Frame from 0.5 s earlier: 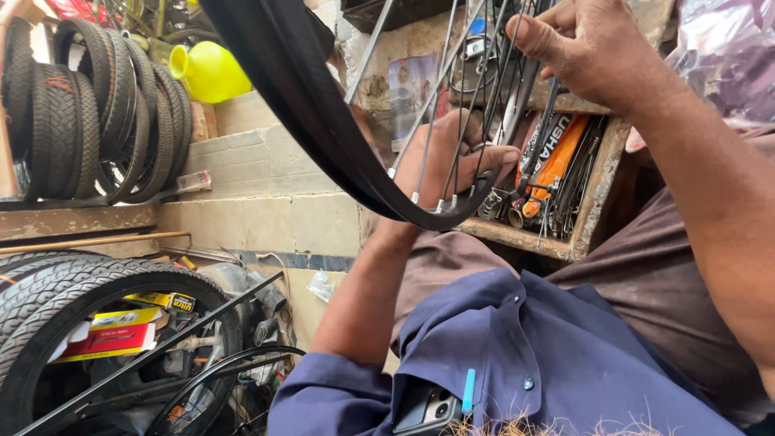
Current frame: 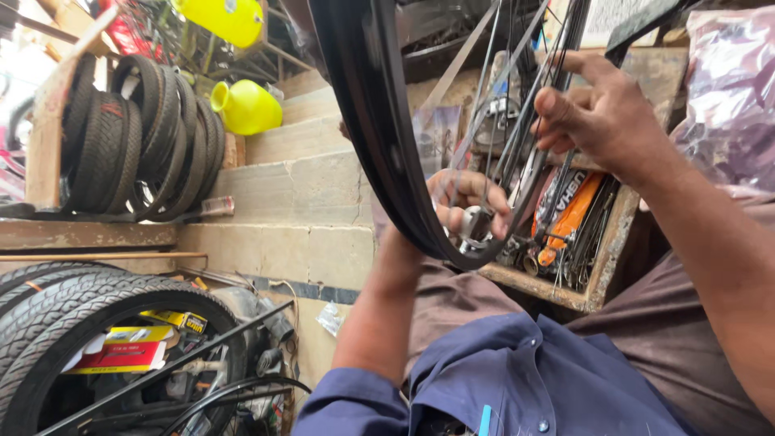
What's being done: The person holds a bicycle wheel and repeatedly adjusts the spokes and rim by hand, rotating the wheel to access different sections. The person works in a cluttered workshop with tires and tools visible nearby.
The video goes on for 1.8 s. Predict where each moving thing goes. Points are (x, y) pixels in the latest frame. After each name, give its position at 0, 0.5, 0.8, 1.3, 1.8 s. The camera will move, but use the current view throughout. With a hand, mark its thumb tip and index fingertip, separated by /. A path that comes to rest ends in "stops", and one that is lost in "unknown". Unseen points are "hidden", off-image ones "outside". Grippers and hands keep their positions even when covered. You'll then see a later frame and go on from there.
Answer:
black spoked bicycle wheel: (446, 103) (452, 82) (463, 85) (476, 112) (478, 96)
small metal spoke wrench: (476, 225) (507, 202) (511, 193) (547, 147) (510, 171)
left hand: (469, 220)/(512, 204) (505, 195)/(519, 171) (503, 186)/(507, 158) (329, 168)/(341, 77) (495, 222)/(448, 113)
right hand: (543, 103)/(559, 65) (546, 96)/(547, 99) (527, 172)/(521, 164) (547, 163)/(542, 140) (516, 177)/(506, 158)

